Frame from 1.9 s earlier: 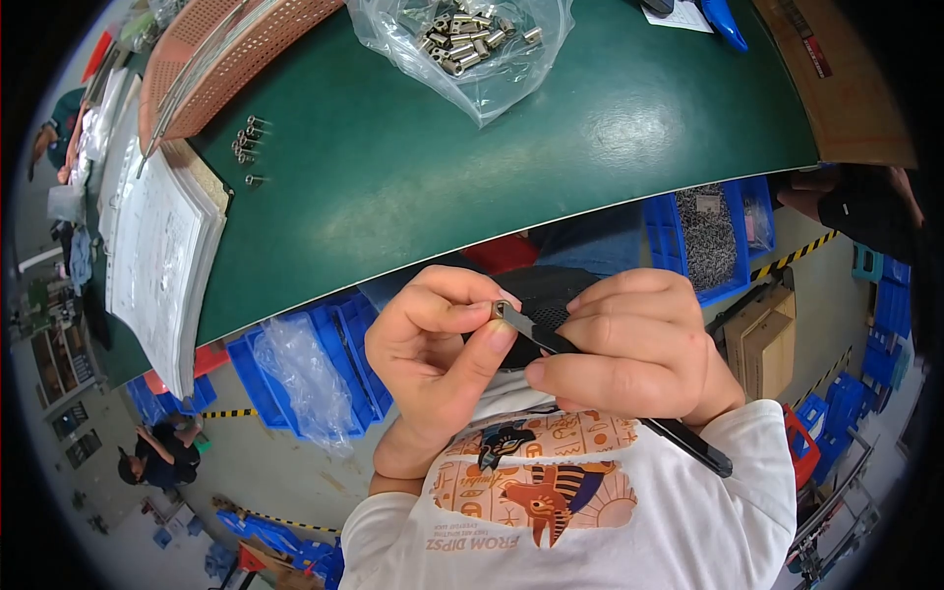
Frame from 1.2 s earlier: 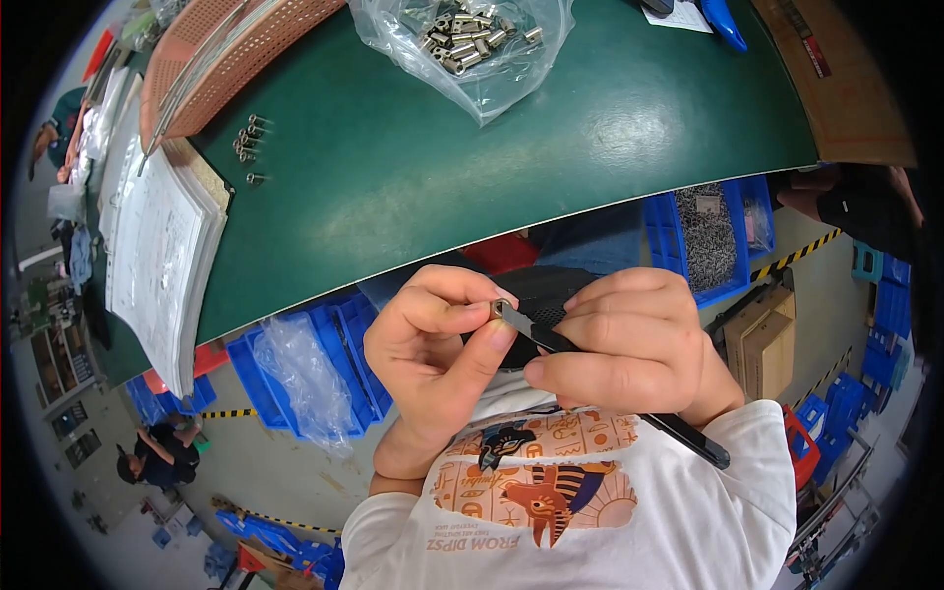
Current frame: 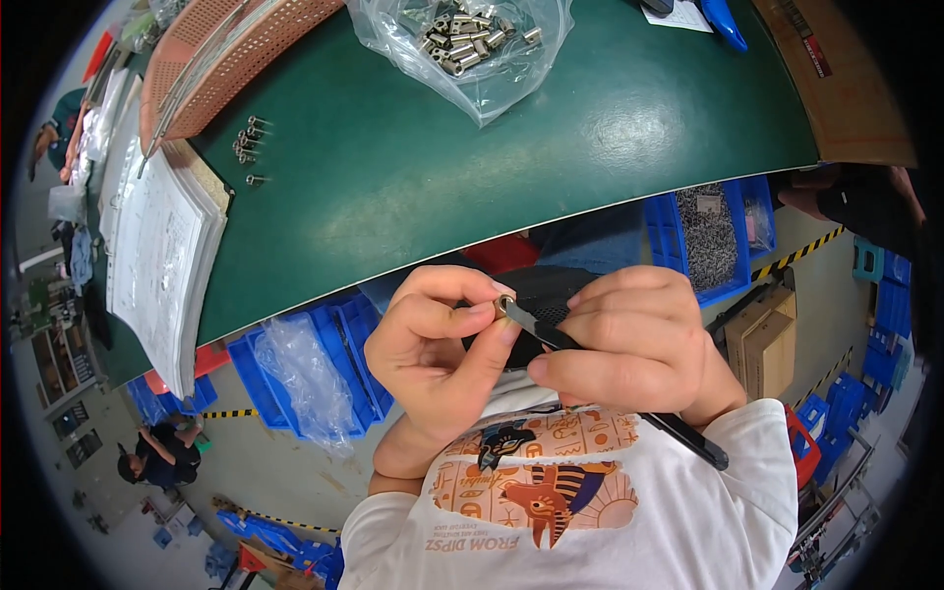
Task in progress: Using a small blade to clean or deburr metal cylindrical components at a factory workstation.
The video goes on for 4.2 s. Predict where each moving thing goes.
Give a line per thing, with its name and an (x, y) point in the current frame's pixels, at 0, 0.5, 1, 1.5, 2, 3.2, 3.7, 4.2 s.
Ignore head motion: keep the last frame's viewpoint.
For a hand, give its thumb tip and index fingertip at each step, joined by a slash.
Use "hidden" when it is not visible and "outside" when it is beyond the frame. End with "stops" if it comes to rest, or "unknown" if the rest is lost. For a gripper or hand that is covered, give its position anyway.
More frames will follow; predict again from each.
right hand: (563, 379)/(549, 357) (561, 377)/(546, 356) (559, 377)/(546, 362) (561, 378)/(545, 361) (537, 390)/(540, 356) (556, 379)/(546, 361) (561, 381)/(551, 364) (548, 393)/(542, 366)

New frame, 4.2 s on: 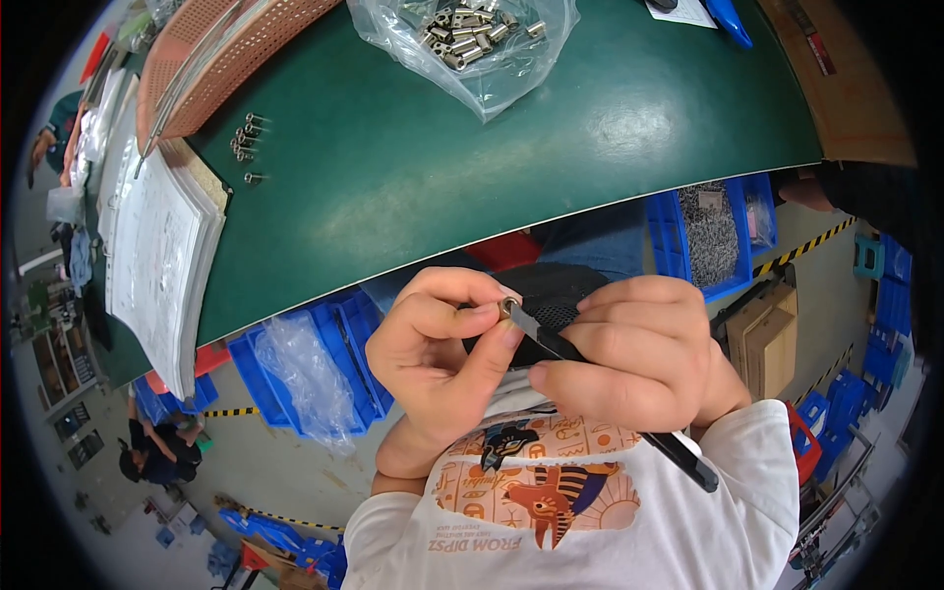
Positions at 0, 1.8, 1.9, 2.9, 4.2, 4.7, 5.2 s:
black utility knife: (612, 395) (609, 387) (608, 381) (616, 312) (607, 382) (620, 380) (612, 390)
left hand: (511, 323)/(480, 323) (514, 327)/(485, 325) (512, 327)/(484, 326) (504, 321)/(484, 289) (500, 326)/(481, 308) unknown
right hand: (553, 392)/(547, 366) (568, 366)/(553, 344) (570, 361)/(551, 337) (545, 295)/(546, 274) (548, 375)/(532, 353) (553, 383)/(542, 357) (559, 387)/(539, 362)

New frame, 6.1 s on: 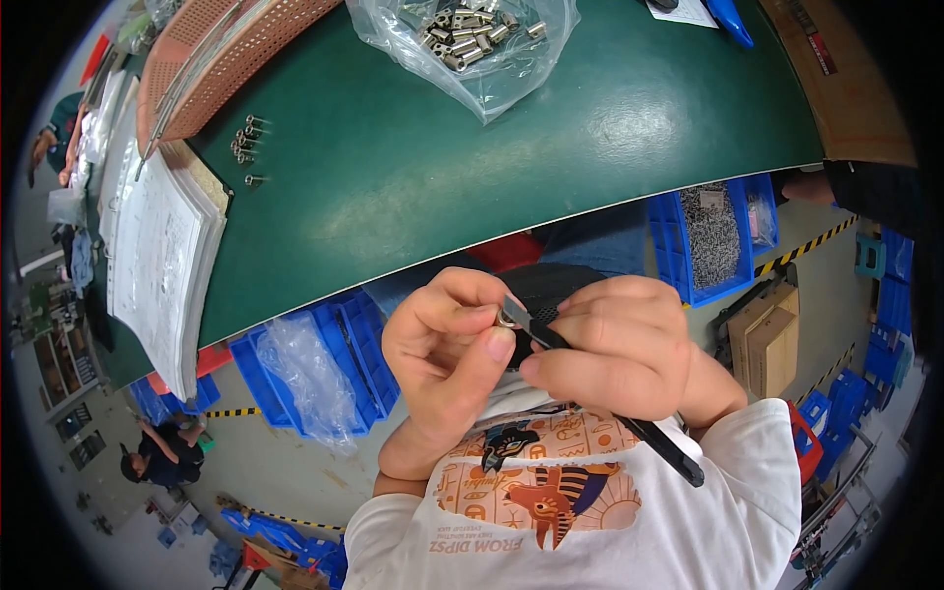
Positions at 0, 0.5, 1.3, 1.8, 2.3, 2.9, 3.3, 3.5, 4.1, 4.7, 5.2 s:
black utility knife: (603, 389) (618, 385) (674, 237) (626, 316) (632, 373) (615, 384) (621, 379) (616, 382) (616, 382) (615, 344) (611, 336)
small metal cylinder: (504, 317) (502, 315) (533, 319) (525, 309) (507, 304) (506, 303) (509, 304) (508, 305) (509, 306) (520, 317) (523, 316)
left hand: (501, 337)/(482, 320) (498, 337)/(481, 317) (524, 335)/(515, 313) (520, 333)/(498, 311) (506, 325)/(482, 308) (507, 328)/(484, 310) (503, 327)/(484, 311) (505, 328)/(486, 311) (504, 330)/(486, 313) (528, 329)/(487, 320) (518, 305)/(501, 316)
right hand: (558, 383)/(539, 357) (566, 390)/(554, 370) (679, 262)/(653, 296) (544, 316)/(541, 295) (568, 379)/(558, 350) (551, 377)/(540, 353) (565, 379)/(542, 354) (567, 380)/(543, 354) (563, 381)/(544, 354) (548, 316)/(545, 300) (541, 314)/(543, 298)

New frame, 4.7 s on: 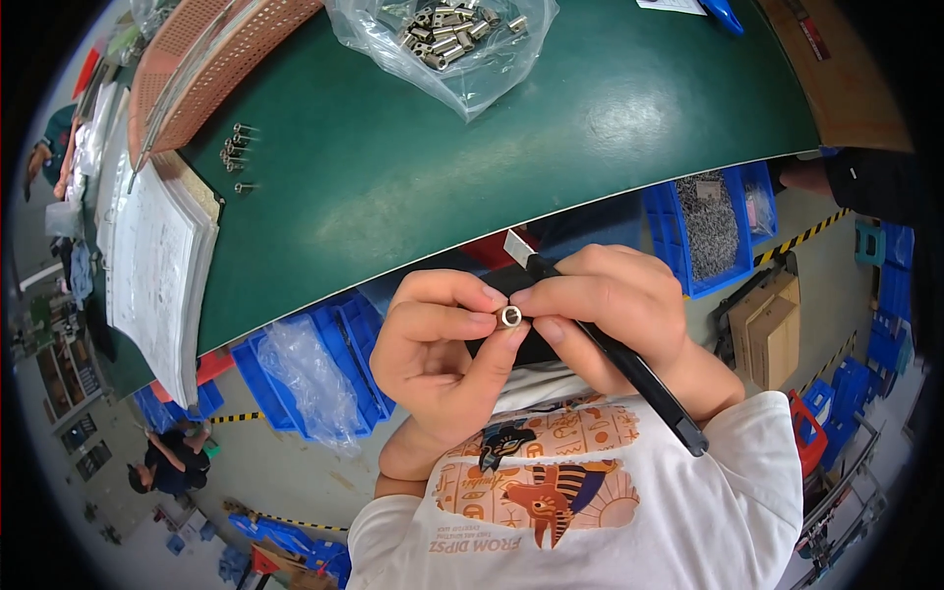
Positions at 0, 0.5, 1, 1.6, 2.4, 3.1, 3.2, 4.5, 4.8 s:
black utility knife: (608, 341) (603, 332) (586, 316) (603, 309) (629, 255) (577, 236) (577, 226) (624, 364) (621, 360)
small metal cylinder: (510, 316) (513, 314) (515, 302) (523, 284) (270, 197) hidden hidden (236, 174) (236, 174)
left hand: (519, 327)/(477, 320) (509, 304)/(490, 315) (496, 313)/(496, 281) (499, 291)/(529, 267) (271, 204)/(261, 203) (425, 90)/(423, 78) (426, 87)/(424, 76) (485, 298)/(489, 257) (495, 300)/(487, 264)
right hand: (539, 313)/(534, 298) (532, 312)/(532, 296) (531, 299)/(527, 276) (530, 295)/(515, 258) (571, 207)/(552, 176) (540, 205)/(526, 174) (538, 195)/(520, 158) (562, 392)/(542, 333) (557, 384)/(541, 329)

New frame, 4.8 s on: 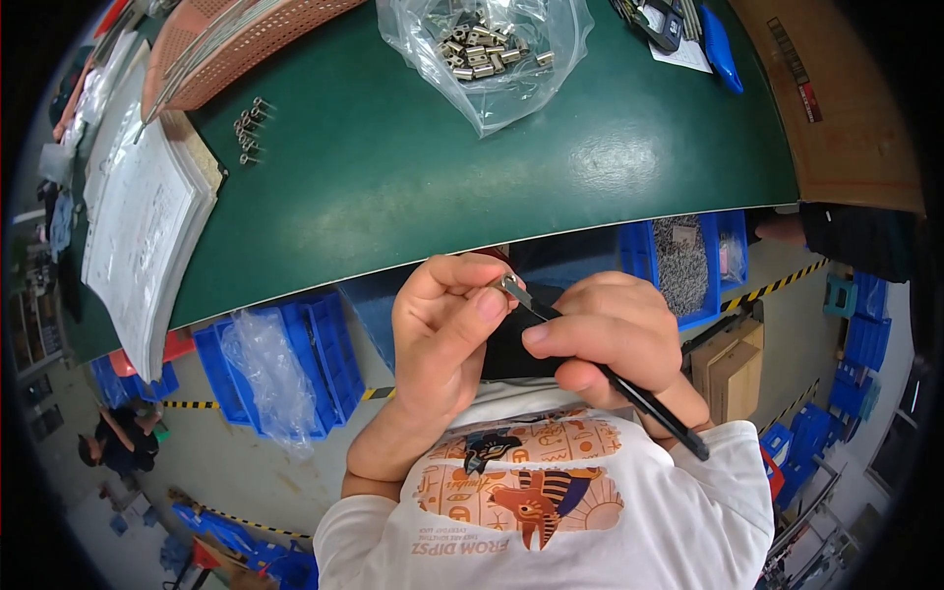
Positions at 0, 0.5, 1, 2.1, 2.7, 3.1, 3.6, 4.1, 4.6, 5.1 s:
black utility knife: (606, 367) (592, 377) (605, 372) (612, 371) (608, 376) (602, 382) (590, 384) (594, 383) (597, 383) (591, 371)
small metal cylinder: (504, 283) (501, 284) (502, 288) (504, 290) (500, 293) (500, 295) (498, 295) (499, 293) (499, 290) (504, 304)
left hand: (489, 305)/(486, 270) (496, 310)/(481, 284) (500, 317)/(481, 291) (484, 309)/(486, 287) (480, 312)/(483, 291) (481, 311)/(484, 295) stops
right hand: (546, 386)/(533, 335) (526, 386)/(523, 335) (539, 392)/(531, 342) (540, 390)/(540, 350) (536, 388)/(541, 350) (533, 386)/(537, 352) (527, 382)/(536, 349) (534, 378)/(540, 351) (537, 366)/(542, 350) (536, 361)/(542, 341)

